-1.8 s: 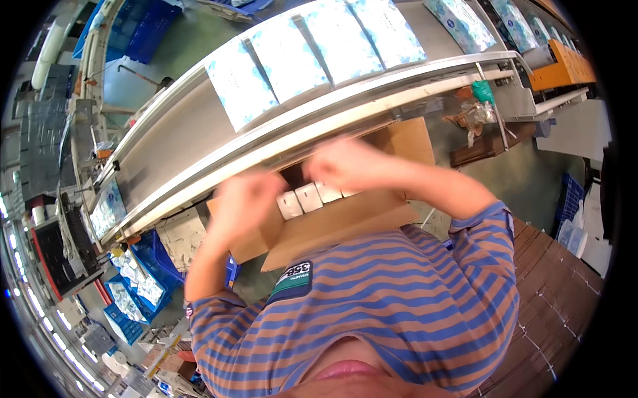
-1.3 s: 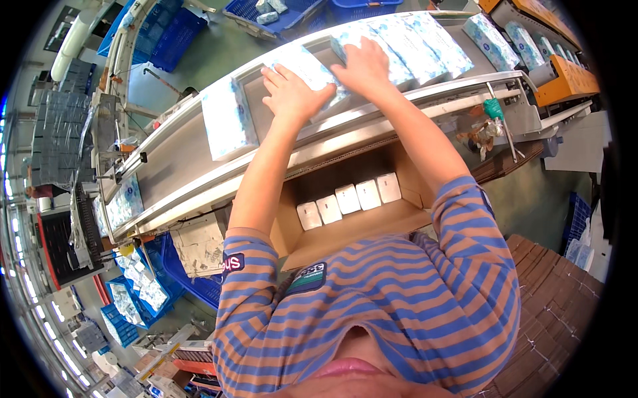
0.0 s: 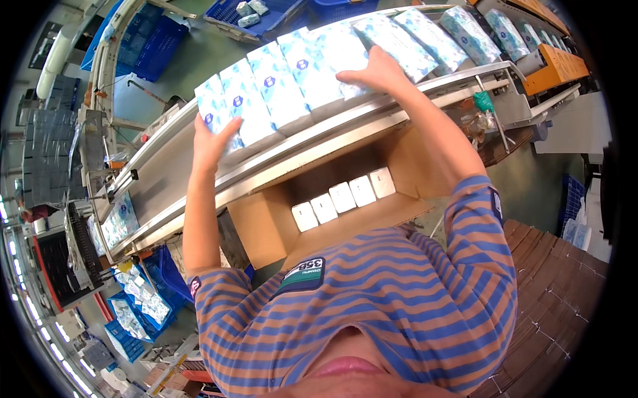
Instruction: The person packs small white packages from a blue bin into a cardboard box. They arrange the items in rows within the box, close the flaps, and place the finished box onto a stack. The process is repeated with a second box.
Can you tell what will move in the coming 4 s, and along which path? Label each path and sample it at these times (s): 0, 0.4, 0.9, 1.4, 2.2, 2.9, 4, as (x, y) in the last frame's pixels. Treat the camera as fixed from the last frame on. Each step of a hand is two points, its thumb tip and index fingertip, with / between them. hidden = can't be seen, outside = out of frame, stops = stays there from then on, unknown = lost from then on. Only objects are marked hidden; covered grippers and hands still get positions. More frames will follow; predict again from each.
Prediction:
row of white-and-blue tissue packs: (283, 85) (266, 90) (343, 206) (337, 193) (334, 175) stops
row of white-and-blue tissue packs: hidden hidden hidden hidden (300, 83) (338, 59) (312, 71)
left hand: (234, 122)/(212, 110) (217, 114)/(201, 107) (303, 221)/(273, 200) (337, 207)/(324, 183) (238, 108)/(226, 93) (313, 81)/(272, 68) (267, 97)/(235, 88)
right hand: (343, 79)/(370, 58) (314, 73)/(336, 28) (389, 185)/(402, 152) (353, 209)/(348, 175) (311, 86)/(327, 57) (380, 48)/(405, 33) (364, 65)/(372, 43)

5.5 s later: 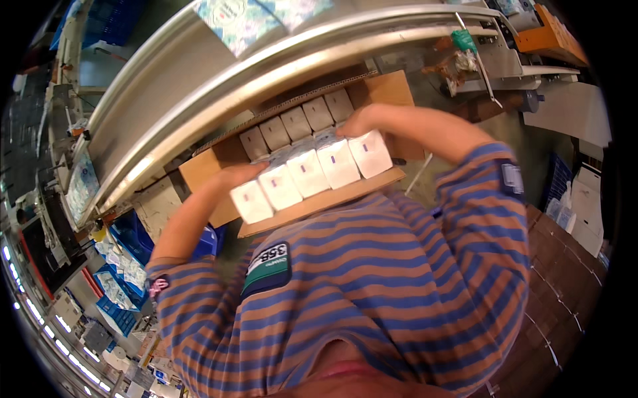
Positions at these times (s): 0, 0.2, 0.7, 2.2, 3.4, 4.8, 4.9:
brown cardboard box: (302, 154) (302, 154) (302, 154) (302, 154) (302, 154) (453, 96) (454, 91)
row of white-and-blue tissue packs: (310, 174) (301, 159) (313, 155) (313, 155) (313, 155) hidden hidden
row of white-and-blue tissue packs: hidden (231, 25) (216, 28) (247, 3) (317, 111) hidden hidden
left hand: (270, 166)/(268, 179) (239, 122)/(228, 118) (199, 49)/(185, 48) (198, 33)/(184, 32) (304, 151)/(279, 105) (428, 119)/(413, 85) (430, 116)/(418, 85)
right hand: (337, 140)/(355, 140) (320, 125)/(325, 118) (228, 27)/(259, 6) outside (349, 112)/(353, 80) (479, 73)/(482, 65) (475, 68)/(474, 63)

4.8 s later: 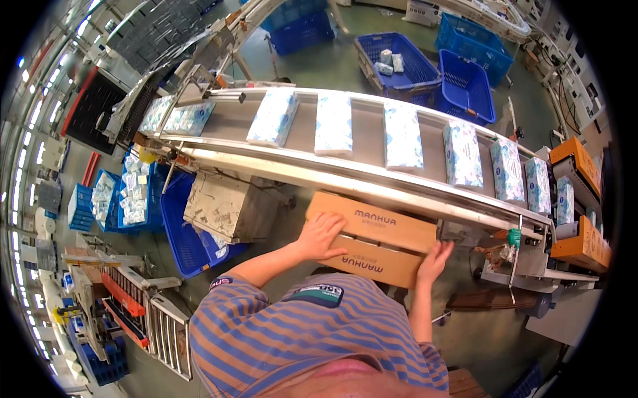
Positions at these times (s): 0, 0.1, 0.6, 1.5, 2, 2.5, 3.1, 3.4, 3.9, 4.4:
brown cardboard box: (373, 241) (383, 241) (421, 245) (466, 250) (477, 260) (497, 273) (479, 301) (419, 348) outside outside
left hand: (347, 249)/(347, 218) (353, 249)/(355, 222) (376, 219)/(365, 203) (427, 227)/(415, 212) (440, 225)/(434, 218) (464, 238)/(443, 241) (425, 315)/(420, 316) (356, 387)/(361, 376) outside outside
right hand: (430, 241)/(445, 239) (434, 238)/(444, 237) (465, 242)/(469, 239) (497, 245)/(500, 242) (505, 260)/(506, 259) (530, 274)/(525, 275) (519, 251)/(511, 255) (453, 267)/(445, 268) (265, 371)/(273, 357) outside

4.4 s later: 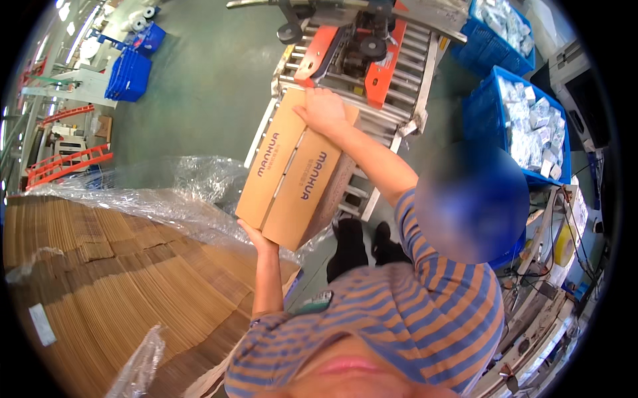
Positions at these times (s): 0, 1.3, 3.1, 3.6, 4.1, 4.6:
brown cardboard box: (297, 169) (318, 64) hidden hidden hidden hidden
left hand: (240, 227)/(253, 212) (297, 40)/(270, 53) (314, 368)/(318, 366) (331, 354)/(335, 352) (352, 367)/(358, 364) (389, 344)/(396, 338)
right hand: (296, 113)/(309, 101) (392, 249)/(392, 252) unknown

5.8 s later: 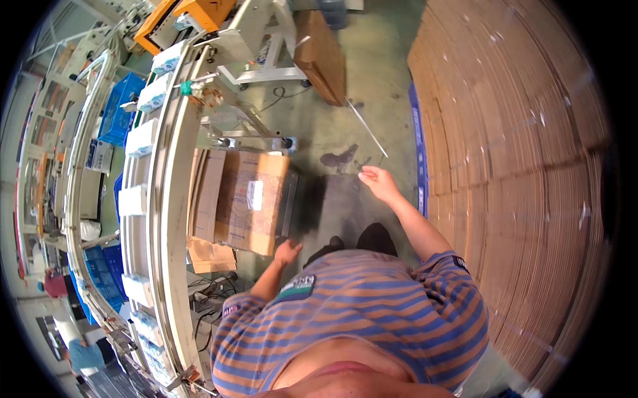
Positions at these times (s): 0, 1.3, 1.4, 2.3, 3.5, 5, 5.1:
brown cardboard box: hidden (359, 61) (368, 51) (186, 206) (200, 231) (225, 211) (225, 209)
left hand: (302, 244)/(293, 242) (313, 192)/(306, 201) (303, 177)/(287, 179) (191, 275)/(184, 284) (185, 248)/(173, 245) (203, 188)/(202, 187) (213, 269)/(199, 260)
right hand: (360, 174)/(364, 167) (375, 40)/(374, 40) (392, 22)/(388, 22) (173, 148)/(179, 101) (225, 219)/(208, 207) (210, 144)/(212, 136) (203, 132)/(210, 135)

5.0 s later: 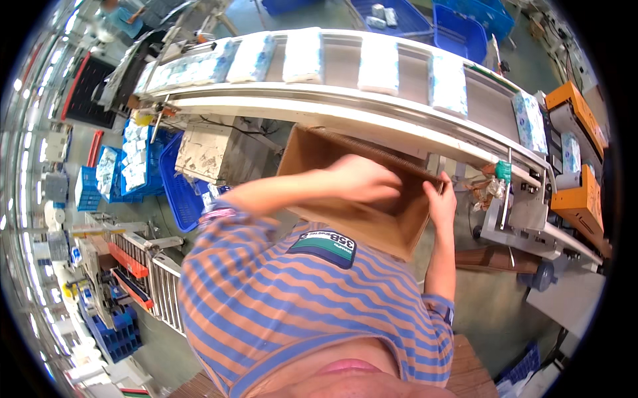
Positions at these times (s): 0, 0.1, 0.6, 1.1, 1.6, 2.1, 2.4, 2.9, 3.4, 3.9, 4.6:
brown cardboard box: (357, 191) (360, 179) (375, 174) (378, 151) stops
row of white-and-blue tissue packs: hidden hidden (375, 72) (402, 73) (426, 66) (422, 50) (417, 58) (377, 59) (364, 107) (344, 174) (324, 179)
left hand: (383, 190)/(386, 177) (292, 170)/(302, 149) (380, 84)/(359, 46) (367, 66)/(374, 66) (402, 67)/(394, 58) (380, 36)/(372, 38) (370, 56)/(357, 45) (344, 53)/(326, 44) (303, 119)/(294, 69) (319, 175)/(320, 154) (308, 160)/(307, 147)
right hand: (435, 180)/(444, 173) (450, 166)/(446, 169) (439, 163)/(445, 159) (417, 93)/(443, 86) (427, 69)/(430, 63) (487, 62)/(488, 63) (456, 82)/(479, 89) (414, 63)/(444, 56) (412, 130)/(452, 88) (355, 166)/(358, 174) (331, 170)/(341, 163)

